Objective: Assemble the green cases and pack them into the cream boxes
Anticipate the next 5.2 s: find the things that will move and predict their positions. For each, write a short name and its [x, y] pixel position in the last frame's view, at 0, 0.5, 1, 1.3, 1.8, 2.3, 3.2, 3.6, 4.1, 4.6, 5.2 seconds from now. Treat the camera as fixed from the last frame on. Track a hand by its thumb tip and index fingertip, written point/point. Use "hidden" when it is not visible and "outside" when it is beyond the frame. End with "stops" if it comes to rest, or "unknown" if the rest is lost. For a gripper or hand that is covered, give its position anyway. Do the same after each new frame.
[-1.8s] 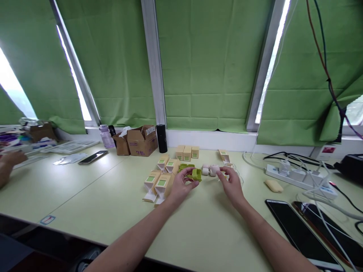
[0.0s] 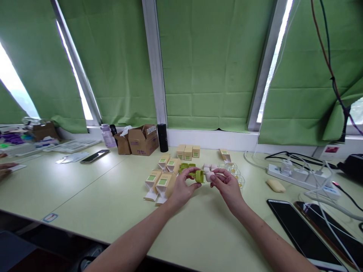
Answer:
small white insert bottle: [210, 177] [210, 175] [208, 177] [208, 179] [207, 179] [207, 179] [202, 178] [205, 181] stops
left hand: [199, 185]/[199, 170] [199, 185]/[199, 171] [199, 185]/[201, 172] [201, 186]/[202, 173] [202, 187]/[202, 174] [202, 185]/[203, 172] [198, 176]/[199, 166] [204, 179]/[206, 173] [205, 180]/[207, 174] [205, 179]/[206, 173] [207, 183]/[206, 169]
right hand: [211, 175]/[213, 173] [213, 175]/[216, 173] [209, 178]/[212, 173] [208, 179]/[209, 175] [207, 180]/[209, 177] [205, 181]/[206, 173] [204, 184]/[207, 177] [206, 185]/[203, 177] [207, 186]/[202, 176] [208, 185]/[202, 177] [209, 186]/[201, 174]

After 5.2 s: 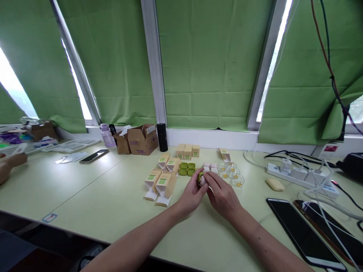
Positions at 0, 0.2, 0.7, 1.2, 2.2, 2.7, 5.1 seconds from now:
green case lid: [200, 178] [199, 178] [199, 178] [199, 178] [202, 178] [206, 178] [193, 168]
small white insert bottle: [202, 180] [201, 180] [201, 180] [201, 179] [206, 174] [206, 172] [197, 171]
clear plastic case body: [238, 182] [238, 182] [238, 182] [238, 182] [238, 182] [238, 182] [207, 187]
left hand: [207, 182]/[205, 169] [208, 181]/[207, 171] [206, 179]/[207, 173] [206, 179]/[207, 173] [197, 173]/[200, 168] [200, 184]/[207, 174] [195, 168]/[196, 172]
right hand: [209, 185]/[201, 173] [207, 186]/[200, 175] [206, 185]/[199, 176] [206, 184]/[200, 176] [206, 181]/[208, 172] [211, 175]/[208, 175] [212, 193]/[207, 177]

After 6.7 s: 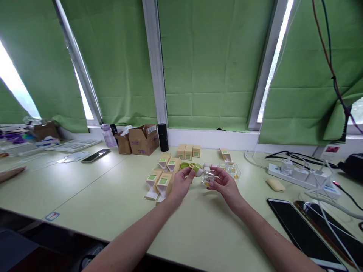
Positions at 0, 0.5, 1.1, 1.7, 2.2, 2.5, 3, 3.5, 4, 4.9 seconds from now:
green case lid: [196, 168] [199, 171] [202, 174] [202, 175] [203, 178] [204, 179] [205, 177] [206, 177] [212, 173] [203, 178]
small white insert bottle: [200, 172] [203, 176] [205, 178] [206, 180] hidden hidden hidden hidden [215, 175] [207, 177]
clear plastic case body: [208, 179] [206, 180] [207, 181] [206, 182] [204, 184] [204, 184] [206, 183] [206, 182] [215, 175] [209, 177]
left hand: [196, 169]/[197, 171] [200, 172]/[200, 171] [203, 176]/[201, 172] [204, 177]/[203, 173] [205, 179]/[204, 173] [204, 177]/[202, 171] [205, 182]/[202, 172] [205, 181]/[202, 173] [201, 176]/[200, 171] [208, 185]/[203, 168]
right hand: [209, 182]/[211, 169] [209, 182]/[209, 171] [210, 181]/[209, 172] [210, 182]/[208, 173] [205, 186]/[205, 173] [205, 185]/[207, 174] [208, 181]/[209, 172] [208, 181]/[208, 173] [219, 173]/[215, 167] [205, 183]/[214, 166]

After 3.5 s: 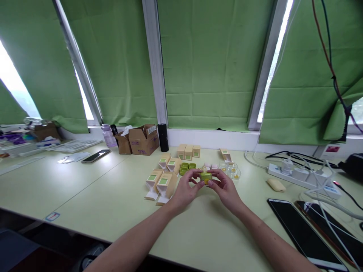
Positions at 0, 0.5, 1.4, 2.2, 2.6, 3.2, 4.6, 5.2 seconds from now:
green case lid: [206, 177] [212, 174] [203, 178] [204, 184] stops
small white insert bottle: hidden [216, 175] [208, 178] hidden hidden hidden hidden hidden
clear plastic case body: [206, 182] [215, 175] [209, 178] [205, 191] [205, 193] stops
cream cardboard box: [226, 155] [226, 155] [226, 155] [226, 155] [226, 155] [226, 155] [223, 153] [205, 147]
left hand: [205, 181]/[203, 173] [201, 177]/[201, 171] [208, 185]/[203, 169] [206, 191]/[208, 179] [207, 195]/[209, 183] [207, 195]/[208, 183] [197, 177]/[201, 174] [192, 167]/[198, 168]
right hand: [208, 181]/[208, 173] [219, 174]/[215, 167] [205, 183]/[215, 166] [218, 179]/[220, 168] [216, 180]/[216, 174] [218, 178]/[215, 176] [225, 153]/[226, 158] [218, 166]/[212, 158]

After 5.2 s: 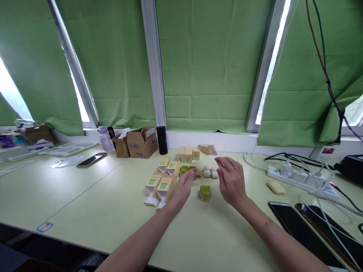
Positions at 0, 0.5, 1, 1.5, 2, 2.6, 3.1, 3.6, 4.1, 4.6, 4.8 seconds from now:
cream cardboard box: [208, 151] [196, 165] [204, 174] [209, 186] [208, 188] [195, 176] [203, 173] [206, 174] [208, 175] stops
left hand: [193, 171]/[199, 172] [191, 168]/[195, 173] [204, 184]/[199, 168] [199, 186]/[200, 178] [200, 187]/[201, 183] [201, 187]/[196, 173] [199, 180]/[193, 166] [199, 181]/[196, 172] [204, 189]/[204, 175] [202, 183]/[200, 174] [202, 184]/[201, 174]
right hand: [219, 170]/[213, 162] [212, 201]/[204, 202] [216, 182]/[215, 164] [222, 191]/[215, 182] [221, 192]/[214, 185] [222, 192]/[221, 178] [222, 188]/[215, 175] [222, 185]/[211, 176] [220, 184]/[212, 176] [213, 189]/[209, 176] [212, 189]/[210, 176]

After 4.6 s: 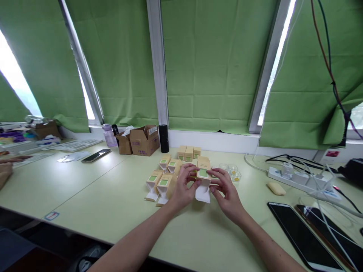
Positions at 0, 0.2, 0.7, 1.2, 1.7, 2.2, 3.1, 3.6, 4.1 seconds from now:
left hand: [201, 180]/[200, 171] [201, 181]/[200, 172] [202, 182]/[202, 173] [203, 184]/[203, 173] [208, 198]/[205, 168] [203, 186]/[200, 168] [202, 183]/[198, 170] stops

